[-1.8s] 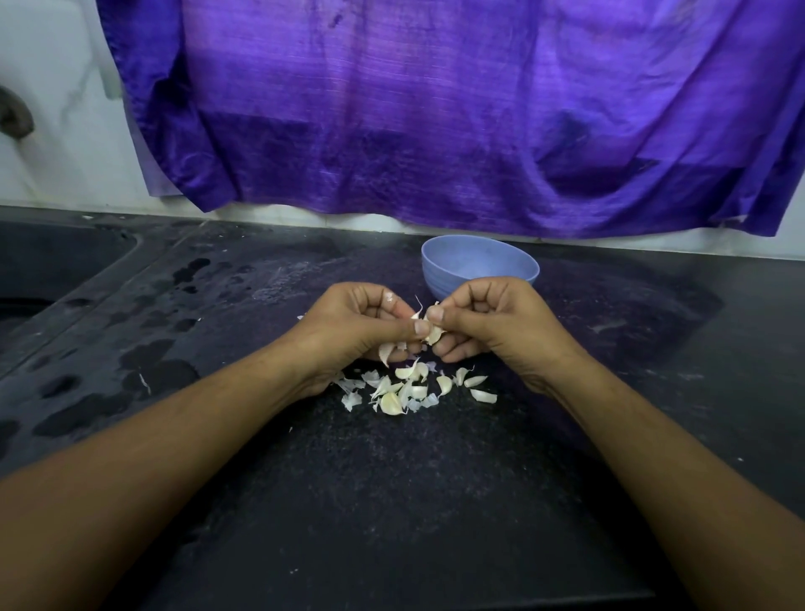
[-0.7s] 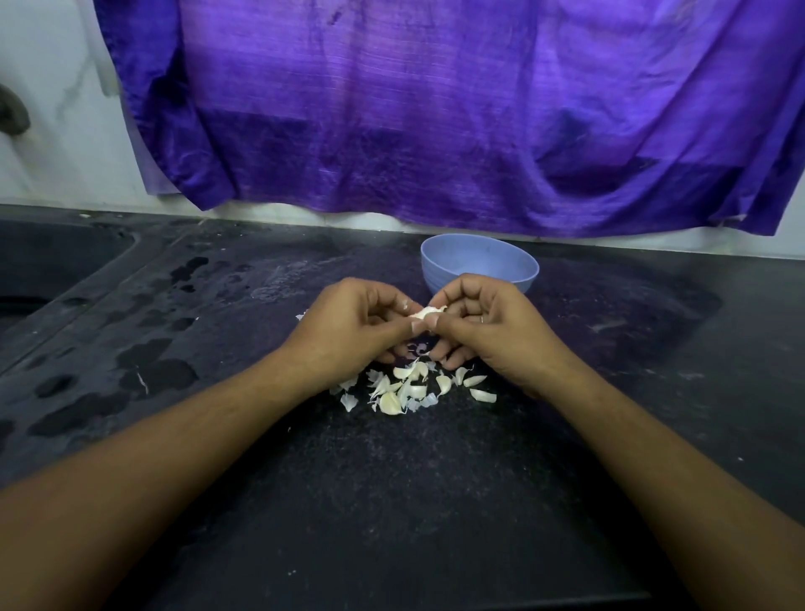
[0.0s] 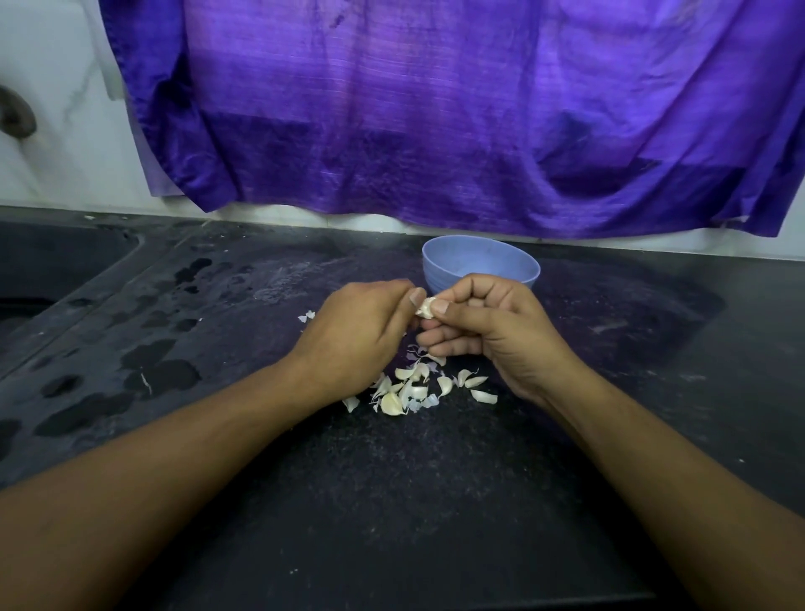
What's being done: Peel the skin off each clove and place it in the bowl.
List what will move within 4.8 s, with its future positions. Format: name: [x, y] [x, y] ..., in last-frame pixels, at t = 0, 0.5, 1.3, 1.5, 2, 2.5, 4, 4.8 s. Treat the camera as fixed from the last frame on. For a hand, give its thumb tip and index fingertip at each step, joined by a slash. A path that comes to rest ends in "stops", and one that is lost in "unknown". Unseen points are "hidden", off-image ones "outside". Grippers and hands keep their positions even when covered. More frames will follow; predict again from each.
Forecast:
small garlic clove: [428, 307] [432, 307] [423, 308] [423, 309] [422, 317] [423, 310] [404, 304] [396, 301]
left hand: [419, 291]/[404, 324] [405, 310]/[413, 303] [416, 313]/[421, 315] [415, 311]/[418, 311] [416, 321]/[415, 320] [416, 311]/[416, 308] [394, 307]/[397, 313] [388, 304]/[389, 312]
right hand: [433, 310]/[435, 310] [437, 308]/[439, 308] [427, 315]/[429, 312] [429, 318]/[430, 316] [422, 328]/[428, 316] [426, 319]/[432, 317] [406, 309]/[402, 307] [397, 306]/[391, 293]

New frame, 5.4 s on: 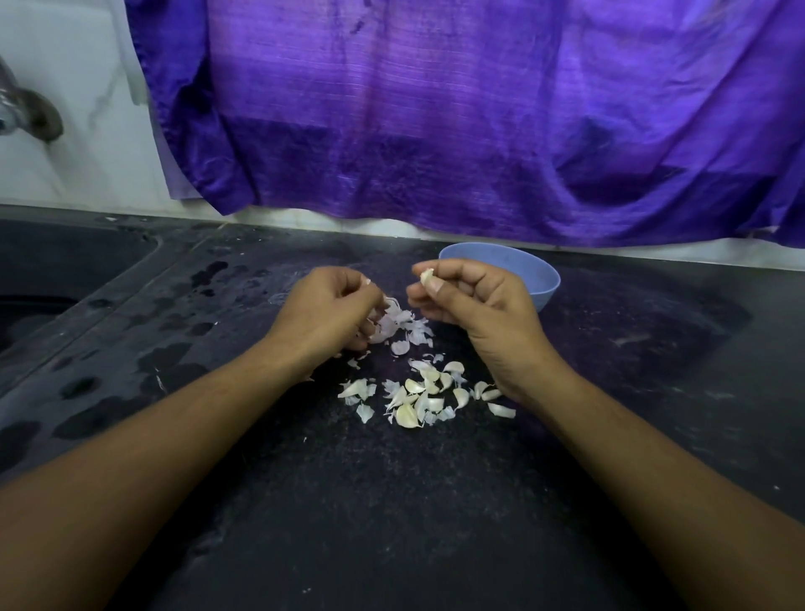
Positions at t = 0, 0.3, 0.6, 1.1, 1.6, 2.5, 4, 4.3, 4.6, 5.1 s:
small garlic clove: [426, 277] [422, 287] [418, 291] [412, 303] [411, 307] [408, 301] [418, 299] [415, 303] [415, 297] [426, 285]
left hand: [375, 295]/[384, 311] [399, 309]/[394, 313] [404, 297]/[376, 313] [409, 302]/[404, 313] [405, 296]/[402, 312] [403, 303]/[404, 313] [407, 297]/[410, 306] [401, 300]/[403, 311] [404, 296]/[403, 306] [384, 293]/[392, 306]
right hand: [432, 283]/[421, 272] [428, 292]/[425, 287] [427, 294]/[425, 289] [419, 306]/[421, 304] [411, 313]/[408, 306] [416, 302]/[407, 298] [426, 299]/[417, 290] [420, 301]/[412, 294] [419, 299]/[417, 281] [425, 292]/[427, 281]

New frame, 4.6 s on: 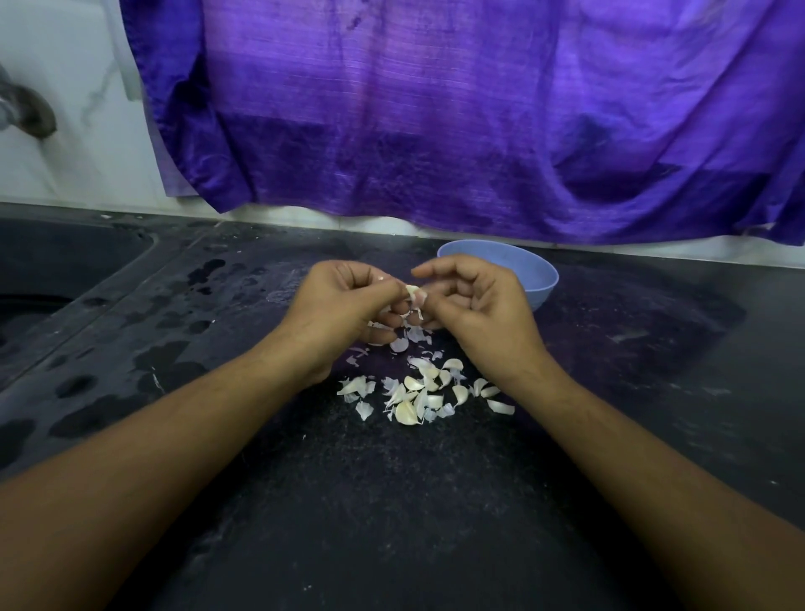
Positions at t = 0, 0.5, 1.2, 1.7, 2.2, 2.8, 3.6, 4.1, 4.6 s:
small garlic clove: [414, 294] [425, 282] [407, 308] [409, 307] [415, 280] [415, 296] [423, 289] [422, 293] [416, 296]
left hand: [403, 293]/[402, 303] [383, 290]/[391, 303] [398, 306]/[401, 316] [399, 307]/[402, 315] [404, 308]/[402, 321] [411, 298]/[413, 306] [407, 298]/[405, 315] [403, 294]/[392, 300] [402, 294]/[376, 308]
right hand: [418, 296]/[416, 278] [424, 289]/[425, 278] [414, 310]/[405, 302] [414, 309]/[405, 299] [418, 286]/[422, 275] [422, 290]/[423, 292] [419, 288]/[411, 297] [425, 287]/[422, 290] [415, 304]/[419, 298]

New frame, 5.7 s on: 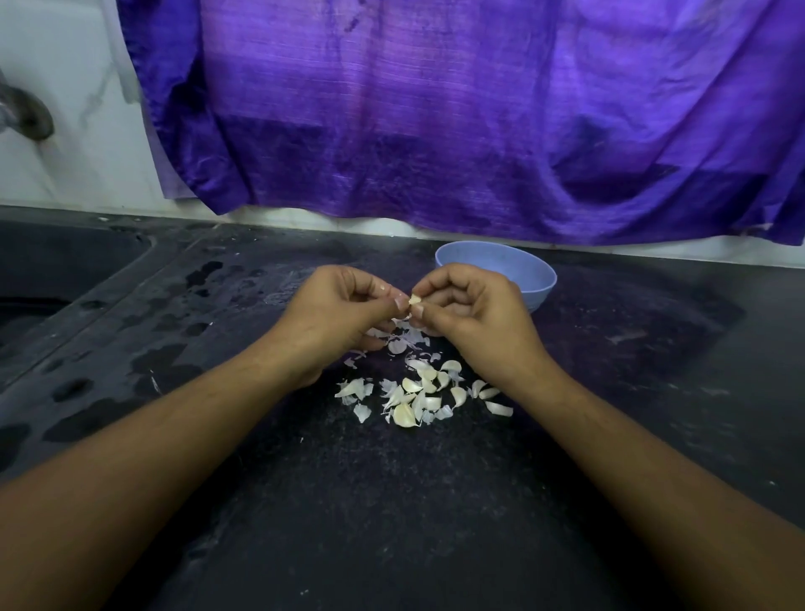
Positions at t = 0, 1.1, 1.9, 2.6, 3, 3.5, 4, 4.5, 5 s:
small garlic clove: [414, 301] [416, 295] [410, 288] [410, 300] [410, 297] [412, 300] [410, 305] [416, 277] [415, 292]
left hand: [406, 302]/[405, 306] [412, 295]/[411, 299] [391, 295]/[389, 308] [401, 301]/[400, 308] [402, 298]/[401, 307] [404, 301]/[407, 308] [405, 303]/[407, 315] [401, 307]/[402, 319] [409, 293]/[404, 300]
right hand: [415, 307]/[416, 298] [419, 297]/[418, 286] [415, 294]/[408, 286] [417, 303]/[412, 297] [417, 300]/[410, 292] [421, 304]/[412, 290] [420, 306]/[407, 293] [422, 286]/[412, 276] [424, 297]/[417, 290]

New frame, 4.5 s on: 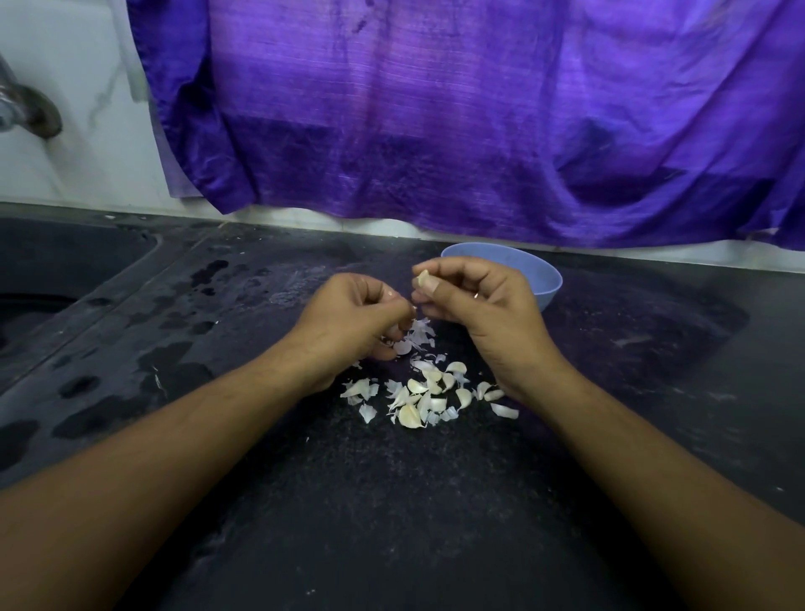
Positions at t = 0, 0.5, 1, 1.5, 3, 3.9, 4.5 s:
small garlic clove: [423, 278] [421, 293] [415, 313] [414, 308] [419, 291] [420, 297] [413, 297]
left hand: [407, 308]/[408, 320] [415, 294]/[410, 301] [408, 310]/[407, 319] [409, 309]/[408, 319] [377, 289]/[395, 302] [415, 295]/[414, 299] [405, 299]/[404, 310]
right hand: [428, 287]/[419, 277] [430, 298]/[423, 291] [419, 317]/[415, 306] [419, 313]/[412, 302] [427, 294]/[420, 288] [426, 296]/[424, 295] [422, 298]/[418, 298]

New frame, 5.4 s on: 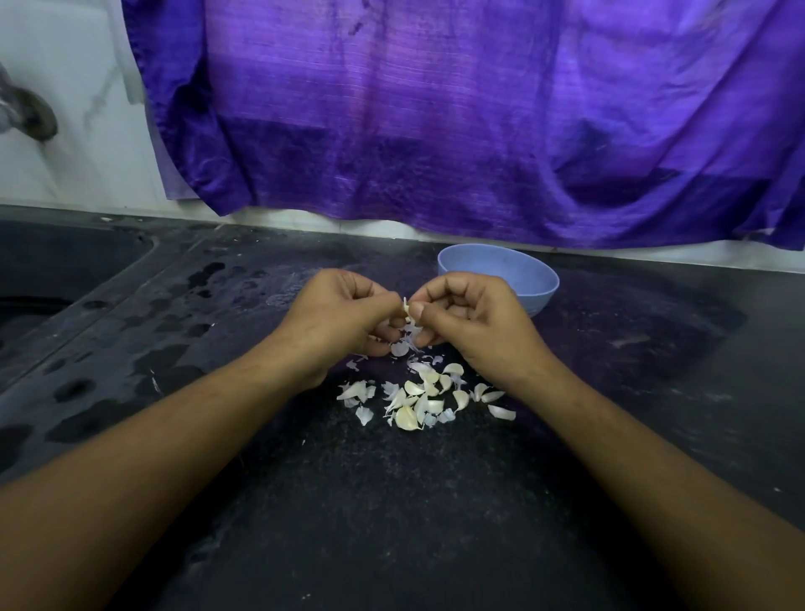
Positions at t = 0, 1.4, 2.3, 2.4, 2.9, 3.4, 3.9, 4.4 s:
small garlic clove: [407, 307] [417, 301] [419, 299] [419, 298] [417, 301] [414, 299] [416, 293] [426, 292]
left hand: [399, 307]/[400, 320] [414, 304]/[412, 306] [395, 277]/[367, 319] [406, 287]/[376, 313] [410, 297]/[413, 305] [403, 300]/[405, 303] [402, 298]/[398, 311] [407, 301]/[398, 311]
right hand: [415, 307]/[414, 308] [423, 301]/[423, 300] [424, 303]/[420, 294] [427, 302]/[423, 293] [421, 308]/[422, 297] [418, 307]/[419, 299] [419, 303]/[415, 296] [428, 297]/[425, 289]

